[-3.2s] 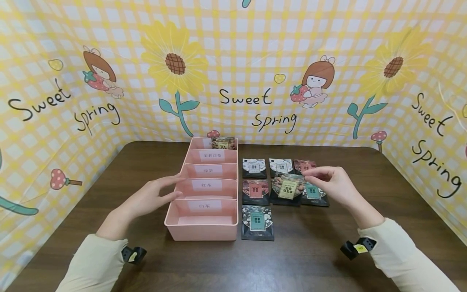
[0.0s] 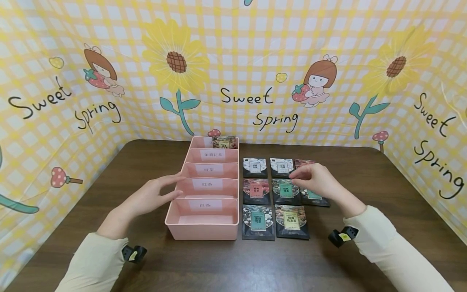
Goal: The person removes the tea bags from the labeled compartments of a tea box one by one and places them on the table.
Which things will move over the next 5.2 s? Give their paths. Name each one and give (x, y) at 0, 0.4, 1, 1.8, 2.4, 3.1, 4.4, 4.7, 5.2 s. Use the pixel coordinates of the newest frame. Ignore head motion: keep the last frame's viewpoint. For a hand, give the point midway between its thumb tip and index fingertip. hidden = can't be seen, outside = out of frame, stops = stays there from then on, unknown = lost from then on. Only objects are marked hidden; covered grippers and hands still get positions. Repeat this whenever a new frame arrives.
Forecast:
yellow-labeled black tea bag: (225, 144) (225, 144) (225, 144) (225, 144) (225, 144) (225, 143) (224, 143) (225, 137) (227, 132)
right hand: (283, 180) (272, 169) (253, 150) (240, 140) (231, 139) (227, 138) (227, 135) (230, 129) (232, 124)

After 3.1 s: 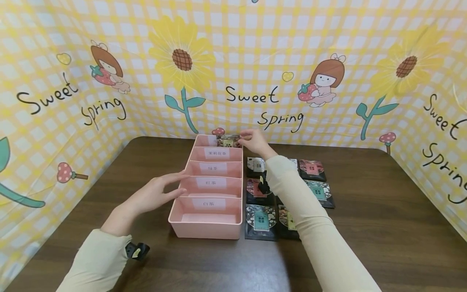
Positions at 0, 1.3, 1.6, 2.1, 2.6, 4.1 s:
yellow-labeled black tea bag: (229, 142) (228, 142) (229, 136) (231, 131) (234, 132) (266, 139)
right hand: (231, 137) (232, 134) (234, 128) (237, 123) (240, 122) (273, 130)

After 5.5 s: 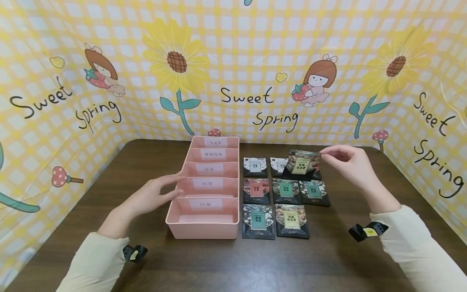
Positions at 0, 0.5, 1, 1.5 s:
yellow-labeled black tea bag: (301, 165) (317, 189) (326, 207) (328, 218)
right hand: (312, 155) (326, 174) (332, 192) (333, 201)

